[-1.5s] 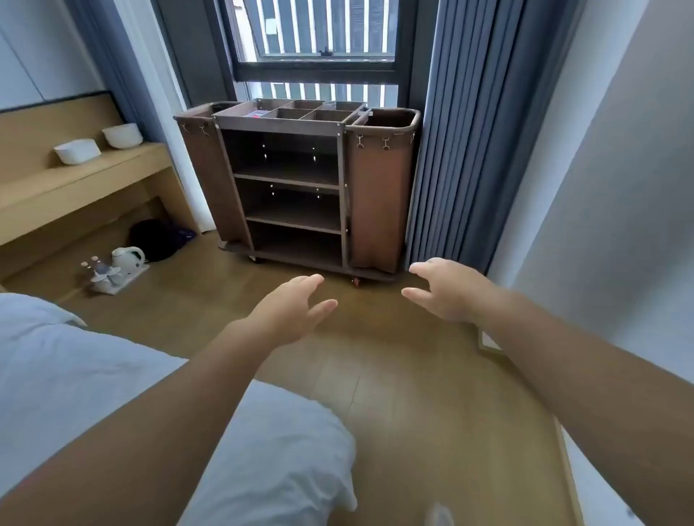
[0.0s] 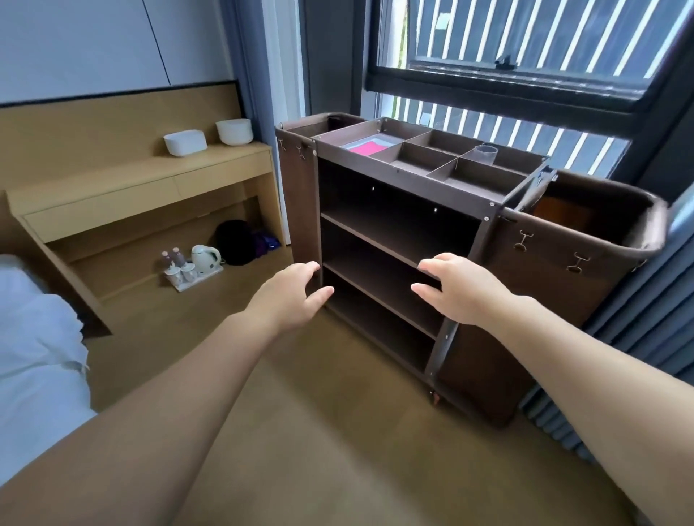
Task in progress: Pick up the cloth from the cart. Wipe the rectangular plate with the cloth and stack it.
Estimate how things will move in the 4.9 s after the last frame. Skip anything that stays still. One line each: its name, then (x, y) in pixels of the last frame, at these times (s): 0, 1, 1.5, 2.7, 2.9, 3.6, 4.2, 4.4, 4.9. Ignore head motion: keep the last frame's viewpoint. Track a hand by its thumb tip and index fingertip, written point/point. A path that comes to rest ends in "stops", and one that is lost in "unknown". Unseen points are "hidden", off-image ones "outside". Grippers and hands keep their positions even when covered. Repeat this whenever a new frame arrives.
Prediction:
pink cloth: (368, 147) (368, 147) (368, 147) (358, 145) (352, 127) (304, 87) (233, 110) (213, 117) (187, 123)
left hand: (330, 287)/(317, 260) (334, 166)/(324, 158) (314, 129)/(312, 122) (337, 121)/(344, 119) (336, 112)/(342, 109) (297, 80)/(301, 76) (217, 97)/(223, 97) (194, 104)/(201, 104) (167, 109)/(171, 112)
right hand: (412, 283)/(418, 264) (365, 164)/(366, 158) (345, 133)/(352, 129) (370, 139)/(367, 142) (367, 115)/(361, 117) (305, 67)/(299, 69) (239, 99)/(229, 100) (218, 108)/(214, 111) (181, 115)/(182, 119)

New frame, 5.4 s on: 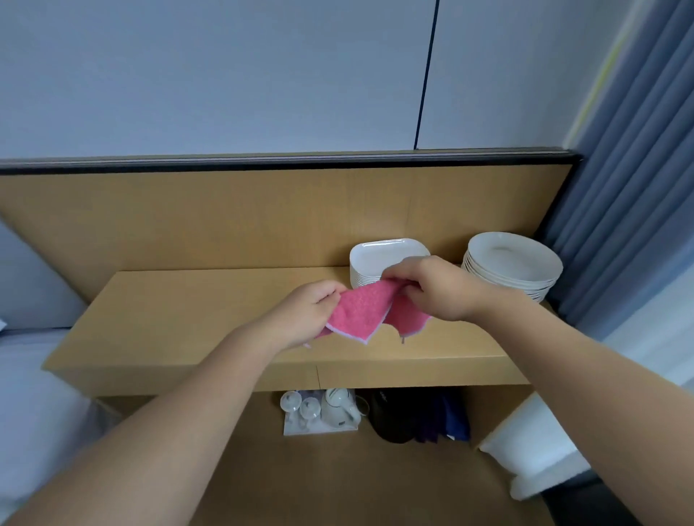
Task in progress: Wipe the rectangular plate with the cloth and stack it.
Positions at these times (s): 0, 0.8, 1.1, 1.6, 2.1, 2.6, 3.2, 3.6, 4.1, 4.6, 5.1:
pink cloth: (374, 309) (378, 274) (345, 251) (357, 250) (403, 251) (410, 263) (409, 261) (376, 255) (299, 286) (289, 302) (300, 298)
white rectangular plate: (388, 257) (388, 257) (388, 257) (388, 257) (388, 257) (389, 259) (389, 253) (353, 251) (280, 286) (278, 305) (290, 308)
left hand: (336, 293)/(353, 307) (359, 267)/(362, 268) (325, 234)/(332, 236) (348, 240)/(353, 237) (350, 247)/(351, 246) (350, 259)/(349, 257) (353, 257)/(351, 250) (313, 259)/(314, 253) (241, 296)/(242, 288) (243, 307)/(247, 302) (252, 311)/(254, 294)
right hand: (411, 288)/(386, 295) (415, 247)/(397, 246) (389, 236)/(377, 238) (361, 255)/(364, 253) (418, 248)/(414, 246) (423, 257)/(425, 255) (422, 254)/(421, 254) (393, 243)/(387, 246) (311, 273)/(296, 265) (300, 306)/(292, 293) (289, 306)/(297, 287)

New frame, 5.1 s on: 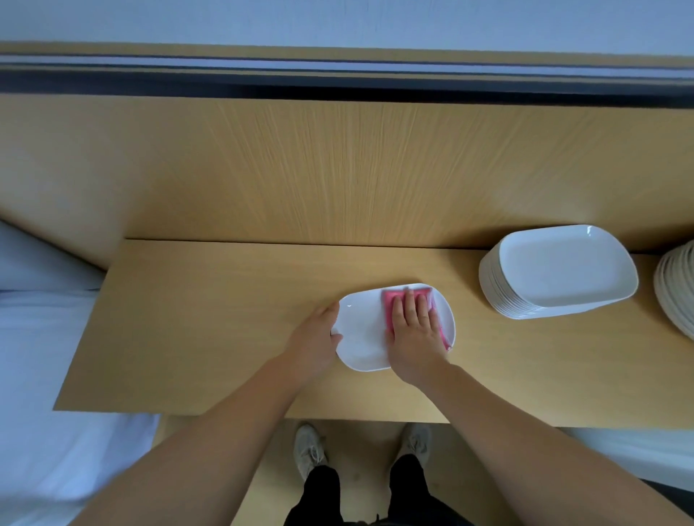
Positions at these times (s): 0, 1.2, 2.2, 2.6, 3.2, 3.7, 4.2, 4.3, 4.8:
pink cloth: (408, 312) (380, 342) (400, 299) (427, 312) (429, 334) (449, 298) (433, 264) (426, 267) (354, 267)
white rectangular plate: (393, 326) (392, 325) (389, 318) (390, 320) (392, 320) (391, 307) (385, 319) (380, 316) (364, 309)
left hand: (336, 329)/(334, 296) (340, 347)/(347, 301) (343, 369)/(331, 367) (360, 355)/(355, 337) (356, 360)/(355, 337) (354, 365)/(372, 332) (351, 308)/(355, 313) (346, 302)/(352, 306) (329, 307)/(322, 280)
right hand: (392, 326)/(401, 291) (384, 371)/(352, 346) (417, 317)/(381, 298) (433, 341)/(415, 305) (456, 358)/(420, 341) (477, 317)/(449, 296) (466, 280)/(432, 256) (454, 284)/(423, 263) (386, 303)/(353, 276)

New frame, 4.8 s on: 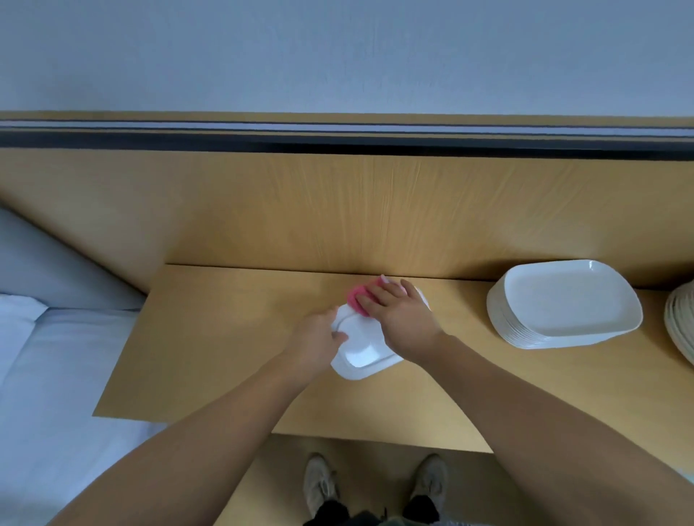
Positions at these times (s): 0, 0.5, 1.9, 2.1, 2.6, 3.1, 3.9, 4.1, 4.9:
pink cloth: (367, 295) (400, 296) (408, 348) (413, 307) (397, 320) (376, 350) (408, 320) (411, 314) (298, 313)
white rectangular plate: (375, 334) (372, 338) (380, 338) (382, 339) (386, 343) (387, 340) (385, 336) (384, 332) (226, 318)
left hand: (344, 331)/(338, 306) (336, 332)/(328, 311) (356, 373)/(345, 317) (358, 373)/(349, 316) (358, 375)/(349, 317) (357, 375)/(351, 316) (361, 361)/(354, 316) (362, 355)/(362, 345) (191, 360)/(204, 343)
right hand: (396, 329)/(366, 303) (412, 321)/(398, 283) (416, 367)/(401, 335) (423, 332)/(405, 299) (392, 344)/(384, 305) (390, 396)/(356, 361) (435, 340)/(403, 318) (441, 338)/(405, 314) (336, 333)/(294, 314)

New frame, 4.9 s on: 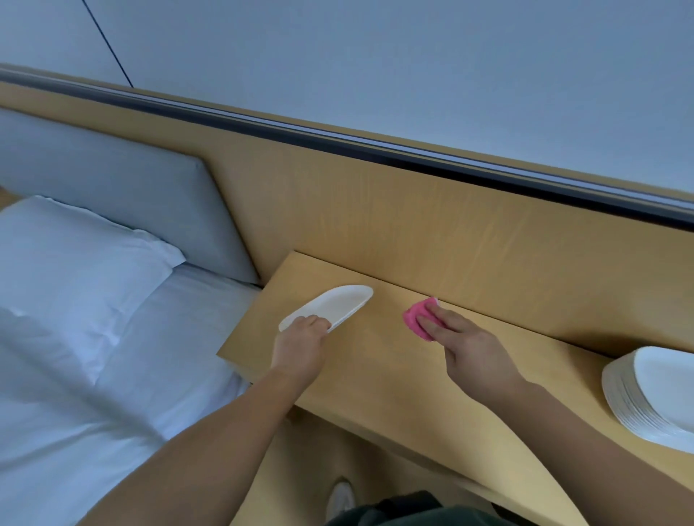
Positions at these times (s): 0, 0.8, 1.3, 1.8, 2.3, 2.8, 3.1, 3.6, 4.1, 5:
pink cloth: (422, 318) (407, 317) (587, 361) outside outside outside outside (570, 356) (509, 379) (466, 380)
white rectangular plate: (326, 309) (302, 294) (284, 289) stops
white rectangular plate: (670, 386) (670, 386) (670, 386) (640, 390) (628, 387) (630, 383) (588, 364) (476, 387) (474, 405) (480, 403)
left hand: (317, 329)/(327, 320) (299, 321)/(310, 306) (485, 341)/(483, 324) (655, 371)/(625, 364) (635, 361)/(624, 352) (631, 357)/(628, 348) (582, 334)/(580, 332) (444, 352)/(446, 349) (456, 397)/(449, 354) (446, 393)/(450, 351)
right hand: (451, 348)/(420, 318) (436, 349)/(405, 316) (621, 412)/(584, 357) outside outside outside outside (595, 396)/(567, 353) (512, 426)/(499, 374) (454, 407)/(443, 367)

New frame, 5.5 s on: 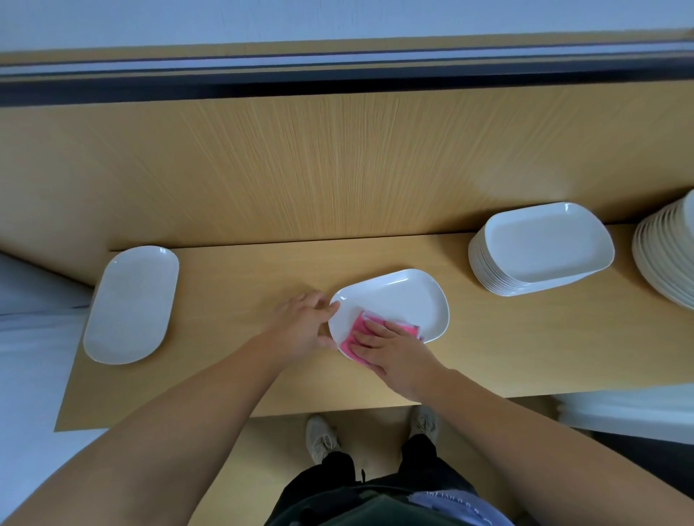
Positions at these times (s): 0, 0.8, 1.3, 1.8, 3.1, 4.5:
pink cloth: (375, 337) (377, 294) (416, 291) (381, 338) (411, 260) (430, 300)
left hand: (341, 338)/(341, 293) (338, 375)/(339, 353) (358, 347)/(357, 327) (360, 343)/(359, 324) (342, 292)/(353, 305) (346, 311)/(330, 304)
right hand: (368, 366)/(356, 358) (399, 330)/(370, 315) (422, 311)/(401, 284) (394, 374)/(371, 346) (432, 278)/(405, 261) (431, 322)/(419, 287)

